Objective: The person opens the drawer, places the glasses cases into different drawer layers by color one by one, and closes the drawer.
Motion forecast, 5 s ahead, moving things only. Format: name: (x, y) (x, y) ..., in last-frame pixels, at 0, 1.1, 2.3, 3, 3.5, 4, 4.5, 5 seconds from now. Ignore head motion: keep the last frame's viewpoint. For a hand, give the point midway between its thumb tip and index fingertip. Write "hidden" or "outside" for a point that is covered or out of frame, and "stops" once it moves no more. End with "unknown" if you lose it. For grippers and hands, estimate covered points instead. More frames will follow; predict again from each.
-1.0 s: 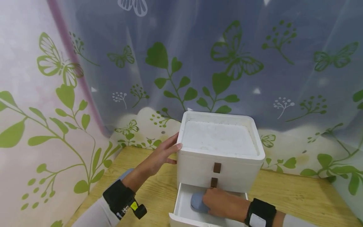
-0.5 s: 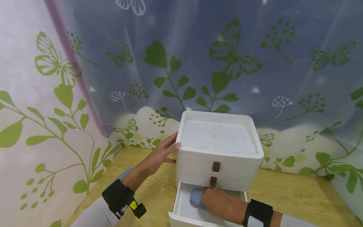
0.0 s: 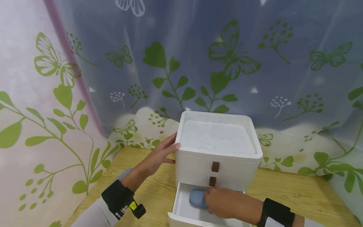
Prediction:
blue glasses case: (123, 177) (123, 177) (123, 177) (123, 177) (123, 189) (123, 188) (125, 189) (130, 188)
left hand: (180, 136) (180, 136) (171, 140) (143, 163) (134, 174) (131, 176) (131, 176) (136, 175)
right hand: (206, 201) (248, 139) (252, 144) (251, 144) unknown

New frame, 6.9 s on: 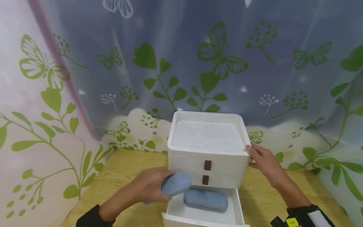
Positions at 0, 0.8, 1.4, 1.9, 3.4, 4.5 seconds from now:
blue glasses case: (167, 188) (194, 196) (199, 207) (198, 209) (195, 213) (197, 213)
left hand: (174, 181) (198, 191) (204, 203) (203, 205) (201, 211) (205, 205)

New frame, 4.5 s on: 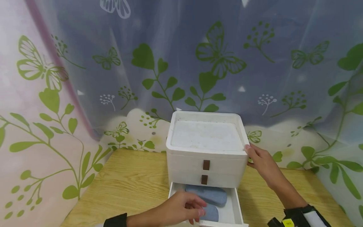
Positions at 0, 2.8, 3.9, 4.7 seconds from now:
blue glasses case: (206, 195) hidden (203, 185) hidden
blue glasses case: (196, 212) hidden (195, 191) hidden
white drawer with brown tab: (204, 212) hidden (204, 196) (204, 193)

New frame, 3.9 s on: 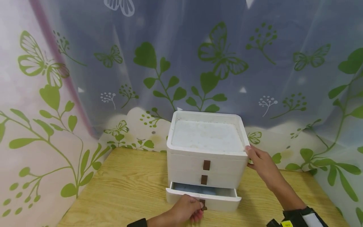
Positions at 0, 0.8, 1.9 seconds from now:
left hand: (202, 206) (203, 199) (202, 195)

